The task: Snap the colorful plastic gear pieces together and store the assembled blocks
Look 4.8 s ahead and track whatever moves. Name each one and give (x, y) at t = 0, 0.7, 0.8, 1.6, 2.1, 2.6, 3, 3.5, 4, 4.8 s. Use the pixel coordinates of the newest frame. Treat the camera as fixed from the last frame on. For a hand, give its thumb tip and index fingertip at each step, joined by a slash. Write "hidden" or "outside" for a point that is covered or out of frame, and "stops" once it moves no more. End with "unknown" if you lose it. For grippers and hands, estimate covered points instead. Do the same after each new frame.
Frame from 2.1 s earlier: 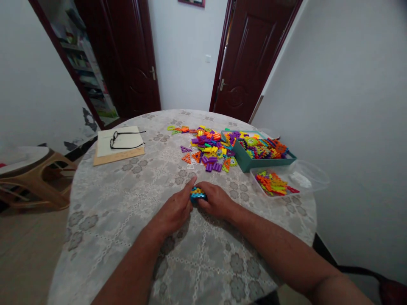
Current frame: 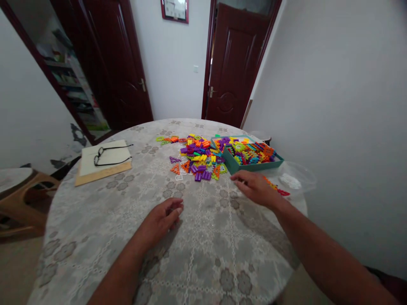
purple ridged block: (207, 175) (207, 175) (207, 175) (206, 177) (199, 194) (202, 209) stops
purple ridged block: (198, 176) (198, 176) (198, 176) (198, 176) (194, 201) (195, 221) (193, 207) hidden hidden (188, 205)
left hand: (185, 208)/(185, 203) (192, 165)/(182, 155) (194, 160)/(181, 153) (196, 166)/(190, 161) (194, 187)/(188, 174) (196, 228)/(188, 194) (194, 214)/(190, 195) (188, 208)/(187, 194) (189, 207)/(187, 192) (191, 211)/(188, 193)
right hand: (236, 182)/(231, 179) (201, 206)/(198, 198) (205, 198)/(202, 188) (209, 162)/(215, 158) (198, 175)/(196, 172) (217, 195)/(208, 185) (222, 213)/(212, 211) (224, 218)/(211, 211) (222, 218)/(210, 213) (228, 197)/(219, 192)

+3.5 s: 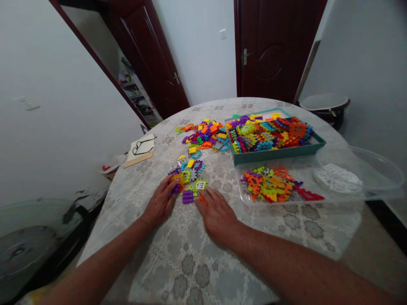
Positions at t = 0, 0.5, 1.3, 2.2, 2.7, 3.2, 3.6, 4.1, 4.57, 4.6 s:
purple ridged block: (188, 197) (188, 197) (188, 197) (188, 197) (188, 197) (187, 198) (183, 204) (175, 209) (175, 189) (176, 189)
purple ridged block: hidden hidden (174, 192) (174, 192) (171, 196) (167, 200) (167, 200) (167, 192) (167, 184) (168, 184)
orange triangular gear piece: (202, 199) (202, 200) (206, 190) (252, 172) hidden hidden hidden hidden hidden hidden
left hand: (176, 194)/(180, 181) (176, 194)/(179, 180) (179, 197)/(177, 181) (176, 195)/(178, 183) (175, 184)/(179, 173) (166, 176)/(166, 167) (162, 171)/(164, 163) (160, 169)/(165, 166) (162, 179)/(166, 172) (163, 181)/(167, 175)
right hand: (206, 211)/(193, 201) (202, 210)/(192, 203) (209, 191)/(204, 184) (253, 176)/(244, 166) (265, 174)/(262, 164) (182, 201)/(181, 192) (174, 206)/(168, 201) (163, 214)/(164, 207) (158, 188)/(163, 184) (159, 188)/(164, 184)

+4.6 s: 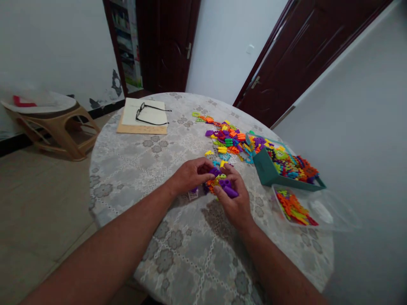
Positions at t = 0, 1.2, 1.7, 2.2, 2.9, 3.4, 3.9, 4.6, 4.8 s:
purple ridged block: (230, 192) (222, 197) (273, 157) hidden hidden hidden hidden hidden hidden
purple ridged block: (225, 184) (219, 190) (268, 153) hidden hidden hidden hidden hidden hidden
purple ridged block: (214, 171) (213, 184) (264, 155) hidden hidden hidden hidden hidden hidden
yellow ridged block: (223, 164) (223, 164) (223, 164) (223, 164) (222, 166) (245, 175) hidden hidden hidden
blue square gear piece: hidden hidden (221, 166) (221, 166) (216, 167) (229, 176) (220, 177) (217, 173) (217, 173)
left hand: (214, 178)/(215, 171) (213, 189)/(210, 186) (208, 167)/(206, 155) (206, 171)/(206, 164) (208, 178)/(209, 169) (209, 198)/(213, 173) (210, 184)/(211, 173) (207, 178)/(207, 172) (207, 178)/(207, 173)
right hand: (216, 187)/(222, 184) (213, 198)/(215, 188) (262, 156)/(264, 153) unknown

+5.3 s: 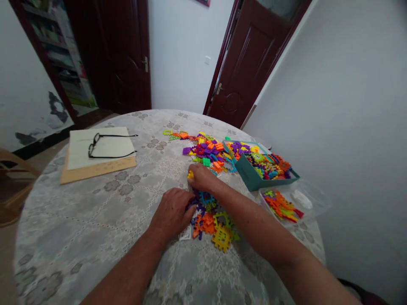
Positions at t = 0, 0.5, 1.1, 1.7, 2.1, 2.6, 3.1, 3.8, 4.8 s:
yellow square gear piece: (222, 238) (222, 238) (222, 238) (221, 235) (223, 219) (229, 191) (235, 198) (223, 221) (218, 217)
green square gear piece with white window: (233, 213) (233, 213) (233, 213) hidden hidden hidden hidden (231, 201) (220, 209)
orange square gear piece: (208, 223) (208, 223) (208, 223) (208, 223) (209, 221) (210, 193) hidden hidden hidden
blue square gear piece: (207, 198) (207, 198) (207, 198) (207, 198) (208, 195) (207, 175) stops
left hand: (195, 206)/(196, 201) (193, 205)/(195, 201) (193, 203)/(195, 201) (198, 229)/(202, 200) (198, 245)/(202, 205) (211, 204)/(207, 185) (212, 198)/(213, 187) (215, 223)/(215, 222) (212, 224)/(215, 224)

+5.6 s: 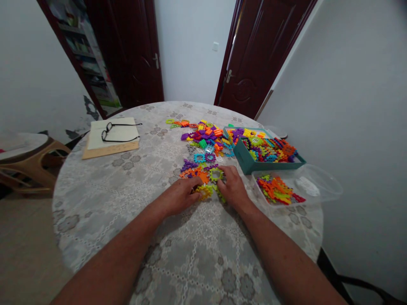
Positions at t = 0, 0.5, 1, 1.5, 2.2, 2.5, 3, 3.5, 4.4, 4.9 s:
yellow square gear piece: (203, 192) (201, 192) (202, 193) (206, 196) (208, 196) (207, 195) (206, 188) (250, 166) hidden hidden
green square gear piece with white window: (206, 188) (203, 188) (202, 191) (206, 194) (208, 193) (207, 194) (206, 186) (250, 164) hidden hidden
left hand: (200, 195)/(200, 194) (194, 195)/(197, 191) (201, 196)/(203, 188) (201, 201)/(202, 196) (199, 198)/(201, 197) (201, 199)/(205, 195) (203, 193)/(205, 187) (202, 178)/(199, 175) (181, 176)/(177, 173) (184, 193)/(185, 187)
right hand: (221, 180)/(217, 168) (217, 186)/(212, 181) (214, 198)/(201, 193) (216, 181)/(218, 170) (218, 189)/(215, 188) (213, 199)/(207, 194) (207, 198)/(202, 183) (254, 169)/(248, 162) (262, 180)/(256, 174) (223, 193)/(222, 188)

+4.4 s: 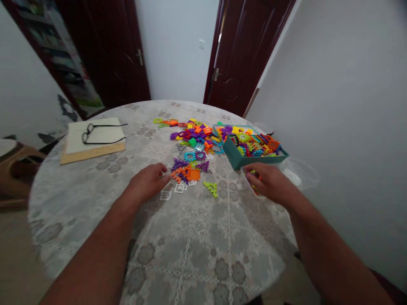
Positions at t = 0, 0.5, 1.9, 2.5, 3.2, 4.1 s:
green triangular gear piece: (212, 188) (210, 188) (192, 181) (194, 178) (194, 181) (193, 173)
left hand: (169, 177)/(165, 174) (173, 194)/(174, 188) (185, 182)/(190, 167) (184, 180)/(189, 169) (179, 172)/(179, 167) (182, 176)/(183, 167)
right hand: (247, 175)/(242, 170) (212, 191)/(211, 186) (193, 185)/(188, 177) (192, 182)/(190, 178) (190, 184)/(189, 182) (185, 174)/(189, 174)

